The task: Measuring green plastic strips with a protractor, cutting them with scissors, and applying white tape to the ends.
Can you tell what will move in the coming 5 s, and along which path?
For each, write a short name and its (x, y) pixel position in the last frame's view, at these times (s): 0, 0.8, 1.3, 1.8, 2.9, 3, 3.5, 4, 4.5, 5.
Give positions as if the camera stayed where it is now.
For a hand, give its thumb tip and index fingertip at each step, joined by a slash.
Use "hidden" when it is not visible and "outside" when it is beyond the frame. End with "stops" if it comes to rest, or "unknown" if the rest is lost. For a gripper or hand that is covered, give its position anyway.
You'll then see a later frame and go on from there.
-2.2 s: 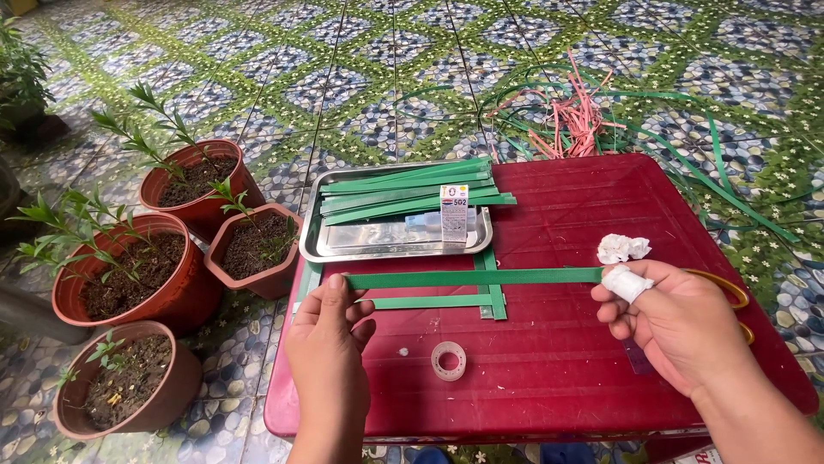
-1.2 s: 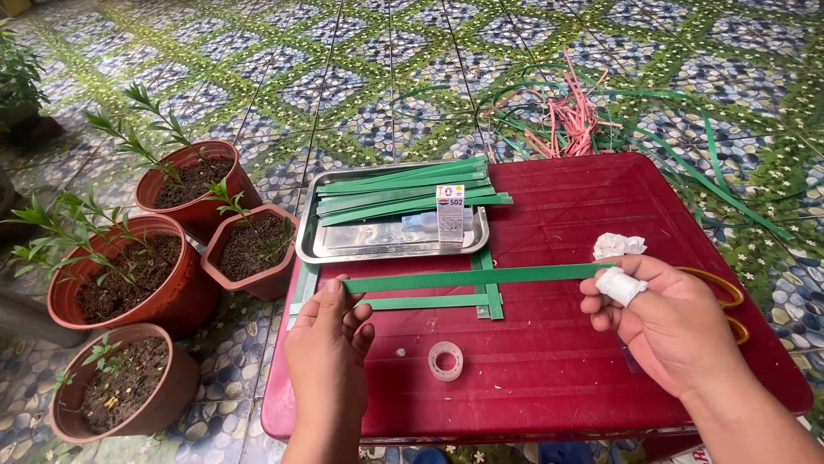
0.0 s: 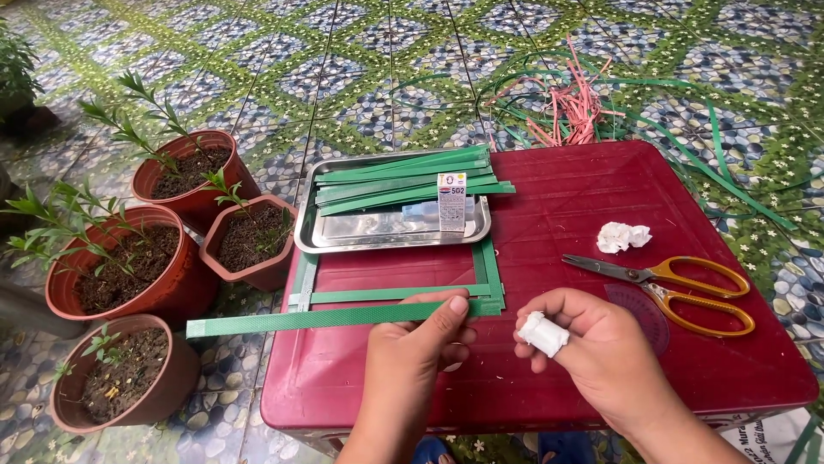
green plastic strip: (344, 317) (345, 318) (342, 321) (336, 324) (441, 285) (472, 270) (498, 262) (495, 264) (493, 265) (447, 283)
left hand: (462, 300)/(472, 308) (464, 302)/(474, 313) (467, 304)/(471, 302) (464, 304)/(465, 300) (418, 282)/(430, 292) (390, 278)/(400, 286) (353, 274)/(364, 290) (351, 272)/(362, 294) (344, 273)/(360, 288) (409, 280)/(411, 293)
right hand: (522, 334)/(516, 322) (517, 353)/(503, 303) (512, 357)/(507, 297) (508, 358)/(500, 299) (592, 293)/(583, 276) (616, 267)/(613, 257) (644, 248)/(647, 249) (636, 248)/(638, 250) (636, 251)/(635, 252) (587, 288)/(578, 275)

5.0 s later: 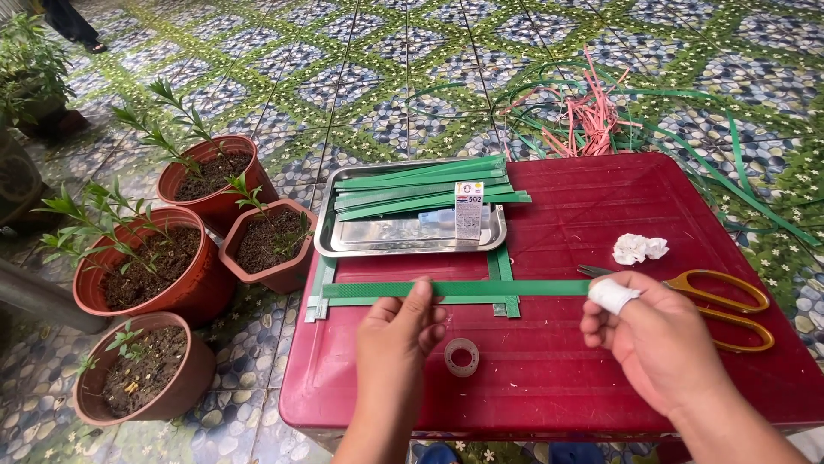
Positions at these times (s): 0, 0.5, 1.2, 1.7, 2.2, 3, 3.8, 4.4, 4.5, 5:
green plastic strip: (463, 289) (435, 301) (484, 311) (418, 256) (431, 282) (430, 290) (574, 303) (562, 294) (570, 293) (491, 163)
purple translucent protractor: (650, 340) (650, 340) (650, 340) (650, 340) (650, 340) (650, 340) hidden hidden hidden (636, 325)
left hand: (427, 285)/(428, 298) (464, 298)/(468, 314) (493, 338)/(506, 325) (424, 283)/(449, 280) (436, 291)/(449, 287) (427, 306)/(482, 287) (462, 334)/(463, 317) (437, 315)/(434, 307) (443, 315)/(441, 309) (451, 301)/(453, 307)
right hand: (602, 298)/(594, 285) (569, 314)/(560, 314) (568, 322)/(542, 307) (601, 331)/(607, 293) (644, 340)/(646, 308) (633, 335)/(637, 307) (584, 300)/(573, 291) (596, 297)/(584, 277) (591, 299)/(583, 280) (626, 342)/(647, 318)

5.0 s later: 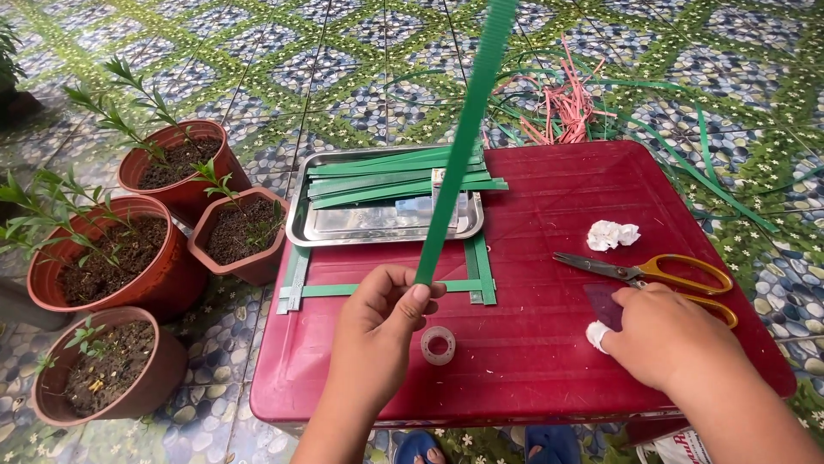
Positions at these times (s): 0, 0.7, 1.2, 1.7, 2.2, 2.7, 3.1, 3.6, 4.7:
green plastic strip: (465, 144) (452, 187) (460, 189) (457, 207) (492, 218) (493, 216) (458, 210) (332, 243) (339, 289)
purple translucent protractor: (606, 307) (584, 315) (587, 318) (524, 314) (522, 315) (526, 310) (547, 298) (558, 319) hidden
left hand: (424, 287)/(427, 292) (452, 311)/(449, 297) (456, 314)/(451, 295) (467, 321)/(463, 300) (488, 333)/(491, 306) (489, 336)/(491, 305) (490, 344)/(495, 324) (457, 310)/(443, 305) (476, 309)/(464, 295)
right hand: (597, 325)/(617, 301) (596, 338)/(590, 294) (592, 341)/(593, 297) (525, 310)/(523, 298) (509, 326)/(505, 309) (519, 321)/(510, 295) (543, 307)/(535, 278) (571, 314)/(563, 281) (513, 339)/(500, 313)

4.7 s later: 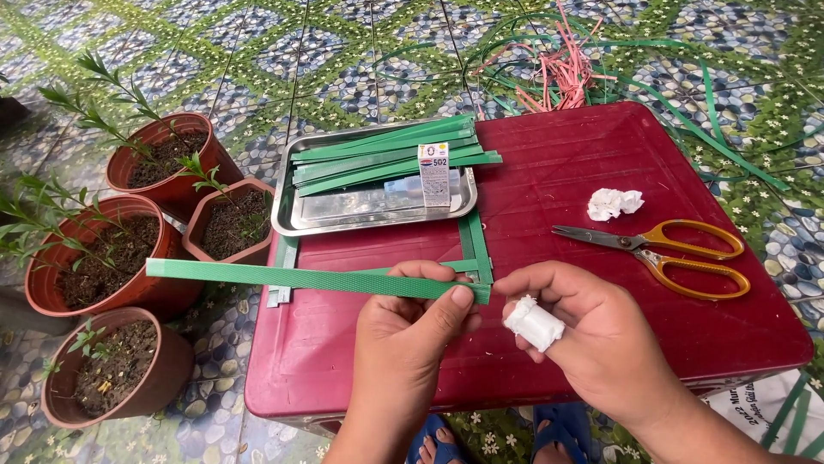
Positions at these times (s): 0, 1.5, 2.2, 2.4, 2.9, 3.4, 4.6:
green plastic strip: (318, 280) (285, 327) (248, 328) (250, 332) (254, 347) (238, 342) (271, 349)
yellow-handled scissors: (646, 250) (648, 251) (591, 242) (514, 325) (479, 339) (484, 333) (491, 340)
left hand: (467, 292)/(454, 278) (453, 297)/(459, 283) (402, 280)/(404, 257) (407, 277)/(409, 262) (427, 279)/(427, 271) (407, 276)/(407, 271) (444, 287)/(446, 280)
right hand: (509, 321)/(494, 294) (696, 274)/(685, 236) (597, 249)/(562, 258) (520, 314)/(497, 350) (467, 391)/(469, 383) (478, 362)/(476, 370) (473, 392)/(452, 341)

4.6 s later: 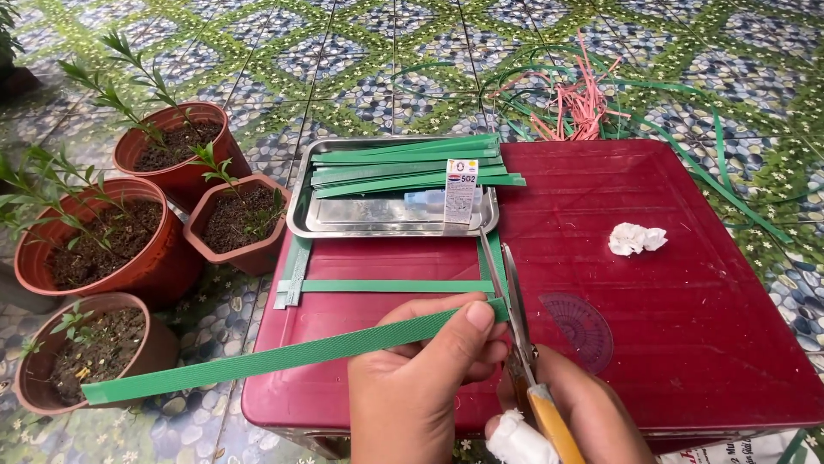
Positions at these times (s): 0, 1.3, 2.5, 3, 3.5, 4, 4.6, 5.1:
green plastic strip: (296, 356) (287, 378) (285, 383) (283, 387) (282, 389) (277, 385) (276, 379) (281, 374)
yellow-handled scissors: (528, 370) (522, 367) (519, 367) (518, 367) (518, 372) (515, 377) (509, 378) (505, 379)
left hand: (483, 309)/(482, 301) (483, 307)/(479, 301) (475, 306)/(471, 300) (473, 307)/(469, 298) (471, 307)/(468, 301) (463, 301)/(459, 294) (455, 296)/(453, 291) (459, 295)/(459, 292)
right hand: (494, 422)/(474, 365) (500, 417)/(471, 361) (495, 420)/(462, 349) (501, 413)/(467, 366) (503, 418)/(476, 377) (500, 413)/(487, 410) (505, 414)/(506, 426) (500, 407)/(513, 432)

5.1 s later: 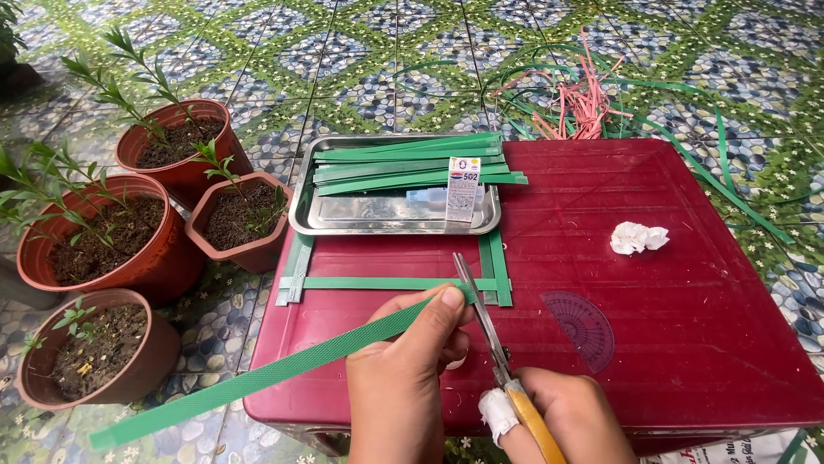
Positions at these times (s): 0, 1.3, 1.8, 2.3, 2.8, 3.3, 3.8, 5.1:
green plastic strip: (283, 369) (381, 303) (475, 295) (508, 318) (498, 324) (439, 309) (404, 289) (530, 236)
purple translucent protractor: (581, 330) (581, 330) (581, 330) (581, 330) (581, 330) (581, 330) (598, 314) (547, 343)
yellow-handled scissors: (506, 375) (645, 293) (656, 296) stops
left hand: (461, 291)/(460, 288) (542, 365)/(538, 365) outside/(577, 461) (431, 285)/(441, 274) (386, 267)/(418, 278) (466, 293)/(479, 302) (409, 265)/(444, 283) (510, 337)/(526, 310)
right hand: (501, 404)/(513, 428) (669, 315)/(672, 282) (513, 367)/(522, 392) (580, 367)/(563, 390) (556, 376)/(582, 400) (548, 367)/(536, 367) (584, 334)/(575, 291) (532, 330)/(534, 288)

